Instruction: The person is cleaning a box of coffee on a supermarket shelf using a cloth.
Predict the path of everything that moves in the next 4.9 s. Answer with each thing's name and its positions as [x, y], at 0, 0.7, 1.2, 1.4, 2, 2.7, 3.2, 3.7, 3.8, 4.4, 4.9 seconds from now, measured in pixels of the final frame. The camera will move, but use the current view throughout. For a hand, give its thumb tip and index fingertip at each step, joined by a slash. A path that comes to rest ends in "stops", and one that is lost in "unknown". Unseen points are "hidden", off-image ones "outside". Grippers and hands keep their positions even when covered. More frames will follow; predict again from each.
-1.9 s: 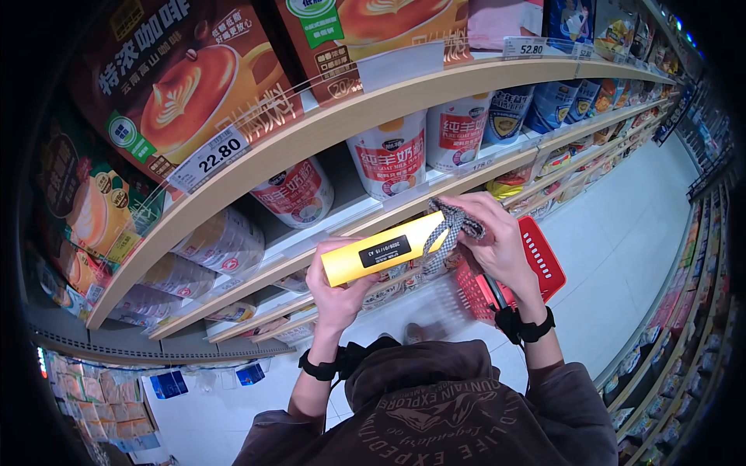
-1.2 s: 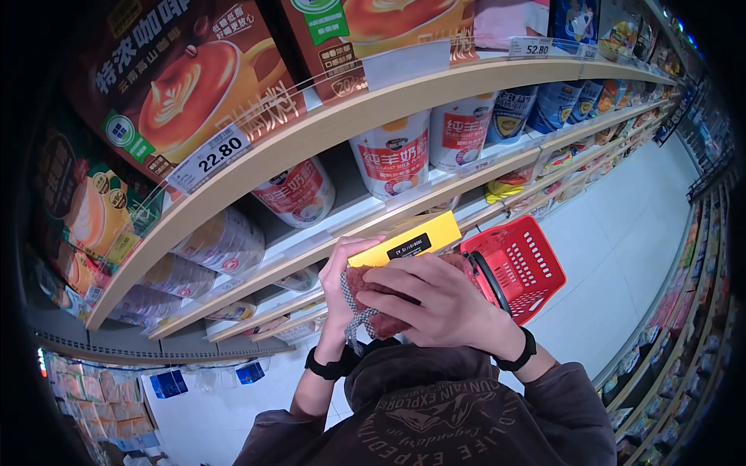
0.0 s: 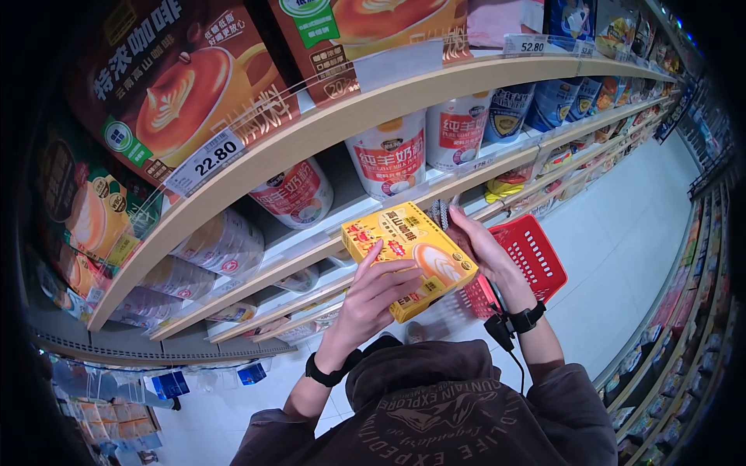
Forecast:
yellow coffee box: [410, 256] [412, 237] [409, 251] [402, 248] [379, 243] [401, 239] [377, 222] [402, 232] [404, 235] [389, 255] [379, 242]
brown cloth with checkered trim: [449, 224] [468, 211] [451, 208] [404, 237] [370, 262] [442, 217] [425, 238] [438, 205] [441, 199] [429, 210] [410, 225]
left hand: [402, 298]/[420, 283] [374, 252]/[380, 238] [379, 262]/[377, 240] [375, 262]/[371, 238] [347, 264]/[346, 239] [370, 275]/[349, 250] [371, 268]/[339, 249] [419, 297]/[411, 255] [418, 300]/[413, 253] [366, 261]/[354, 236] [373, 267]/[351, 246]
right hand: [446, 217]/[435, 221] [446, 227]/[445, 214] [443, 216]/[455, 183] [415, 263]/[403, 227] [399, 284]/[373, 259] [446, 222]/[448, 198] [435, 226]/[438, 209] [398, 277]/[410, 235] [407, 263]/[419, 230] [432, 258]/[429, 213] [437, 241]/[411, 213]

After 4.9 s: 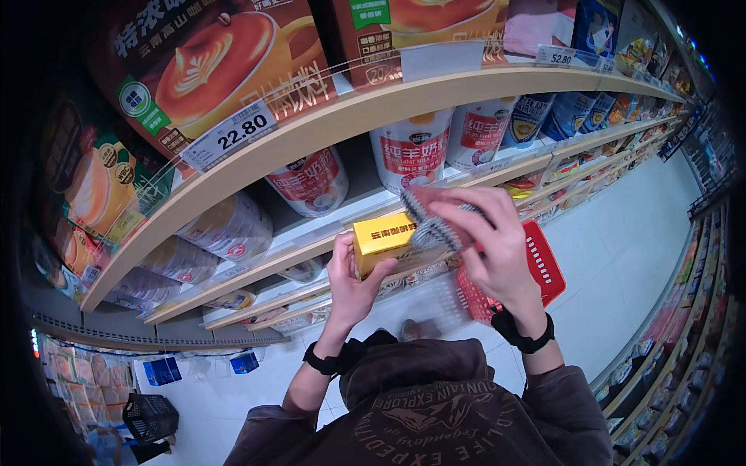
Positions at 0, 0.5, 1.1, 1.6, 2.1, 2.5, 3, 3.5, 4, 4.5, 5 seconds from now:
yellow coffee box: [399, 235] [395, 245] [417, 270] [417, 253] [405, 238] [405, 234] stops
brown cloth with checkered trim: [441, 219] [439, 218] [468, 272] [466, 277] [473, 260] [479, 258] [474, 259] [456, 268] [432, 262] [453, 261] [469, 270]
left hand: [392, 260]/[371, 237] [382, 268]/[365, 246] [392, 258]/[397, 256] [398, 255]/[404, 256] [390, 237]/[391, 238] [385, 230]/[388, 229] [401, 241]/[392, 236] [403, 257]/[396, 242] [398, 271]/[391, 256] [384, 278]/[380, 268] [383, 279]/[380, 261]
right hand: [464, 237]/[445, 206] [454, 238]/[433, 218] [455, 250]/[459, 257] [445, 255]/[441, 255] [465, 237]/[466, 240] [474, 241]/[476, 244] [469, 242]/[469, 238] [451, 262]/[453, 252] [436, 266]/[437, 250] [446, 259]/[449, 247] [467, 270]/[470, 260]

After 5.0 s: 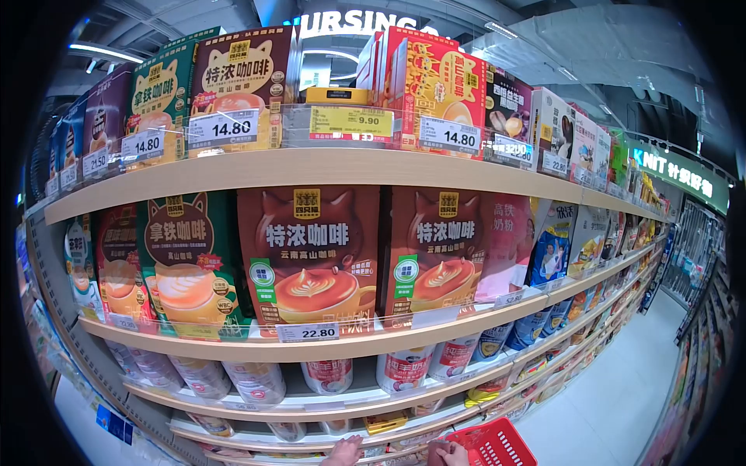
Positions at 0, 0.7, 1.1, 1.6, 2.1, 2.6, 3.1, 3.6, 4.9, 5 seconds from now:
brown cloth with checkered trim: [438, 453] [451, 448] [458, 445] [455, 450] [457, 455] [454, 458] [454, 459] [456, 450] [452, 462] [452, 462]
right hand: [437, 453]/[440, 447] [465, 443]/[466, 437] [465, 441]/[468, 435] [455, 450]/[465, 444] [453, 451]/[464, 452] stops

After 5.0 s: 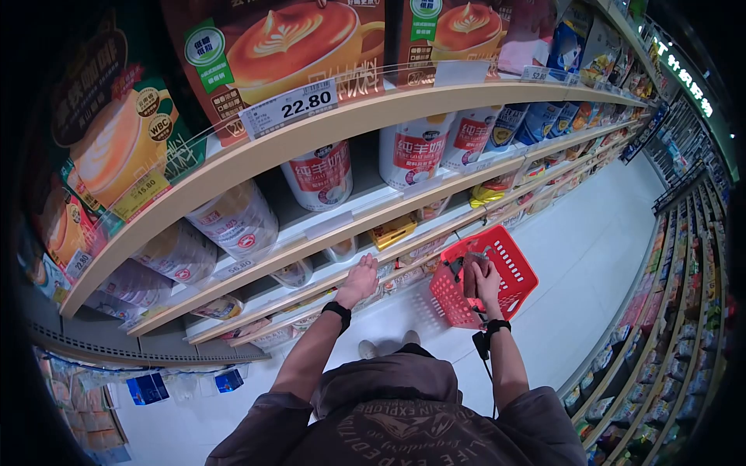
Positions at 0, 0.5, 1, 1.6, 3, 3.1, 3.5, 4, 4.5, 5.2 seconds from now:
brown cloth with checkered trim: [473, 274] [473, 273] [453, 258] [378, 247] hidden hidden [364, 252] [392, 284] [423, 277] [463, 257]
left hand: [378, 279]/[373, 261] [375, 279]/[371, 271] [352, 290]/[346, 269] [335, 257]/[324, 246] [321, 280]/[305, 262] [314, 279]/[302, 263] [324, 272]/[314, 258] [333, 288]/[330, 277] [370, 281]/[372, 273] [377, 273]/[370, 255]
right hand: [474, 264]/[482, 264] [474, 264]/[481, 263] [455, 247]/[463, 241] [365, 220]/[371, 212] unknown

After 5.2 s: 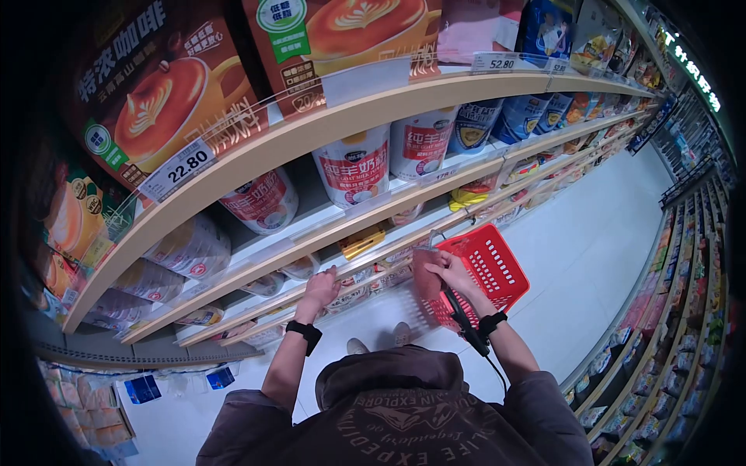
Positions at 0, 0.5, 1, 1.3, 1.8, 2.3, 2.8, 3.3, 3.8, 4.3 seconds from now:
brown cloth with checkered trim: [427, 274] [441, 279] [443, 281] [442, 281] [442, 282] [442, 282] [444, 272] [448, 223] [445, 220] [463, 222]
can with red and white label: [406, 214] [406, 214] [406, 214] [406, 214] [406, 214] [406, 214] [406, 214] [406, 214] [412, 215] [429, 212]
left hand: [340, 286]/[334, 267] [345, 282]/[337, 273] [346, 283]/[337, 271] [347, 283]/[337, 272] [347, 283]/[337, 270] [347, 284]/[336, 269] [350, 278]/[340, 268] [399, 225]/[382, 230] [406, 218]/[400, 214] [415, 225]/[410, 211]
right hand: [425, 266]/[429, 262] [439, 270]/[444, 269] [439, 274]/[446, 273] [440, 274]/[445, 273] [441, 275]/[439, 270] [441, 275]/[439, 270] [448, 258]/[443, 255] [446, 204]/[446, 199] [434, 198]/[431, 193] [453, 202]/[449, 196]

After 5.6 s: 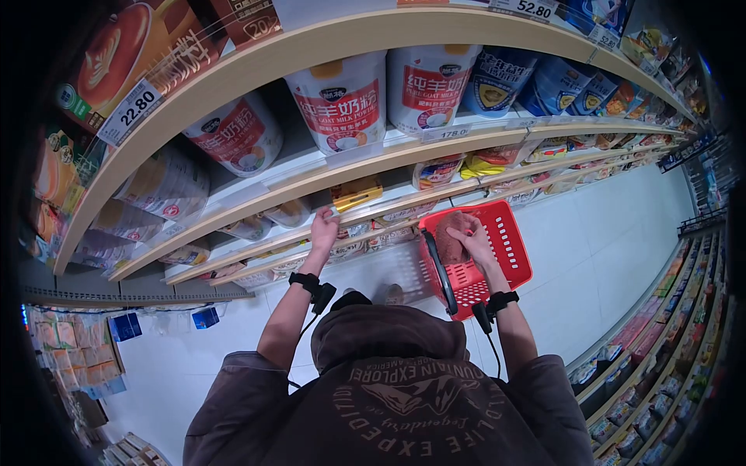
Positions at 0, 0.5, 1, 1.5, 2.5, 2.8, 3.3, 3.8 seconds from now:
brown cloth with checkered trim: [453, 236] [445, 239] [391, 213] [382, 222] [395, 201] [387, 194] hidden hidden
left hand: [335, 217]/[327, 206] [345, 215]/[338, 205] [347, 220]/[338, 207] [337, 220]/[333, 212] [335, 232]/[329, 216] [316, 229]/[311, 213] [304, 221]/[301, 205] unknown
right hand: [451, 229]/[460, 217] [442, 231]/[443, 216] [380, 200]/[382, 195] [368, 214]/[368, 202] [383, 183]/[391, 171] [365, 179]/[373, 167] [358, 181]/[369, 168] [349, 201]/[356, 191]

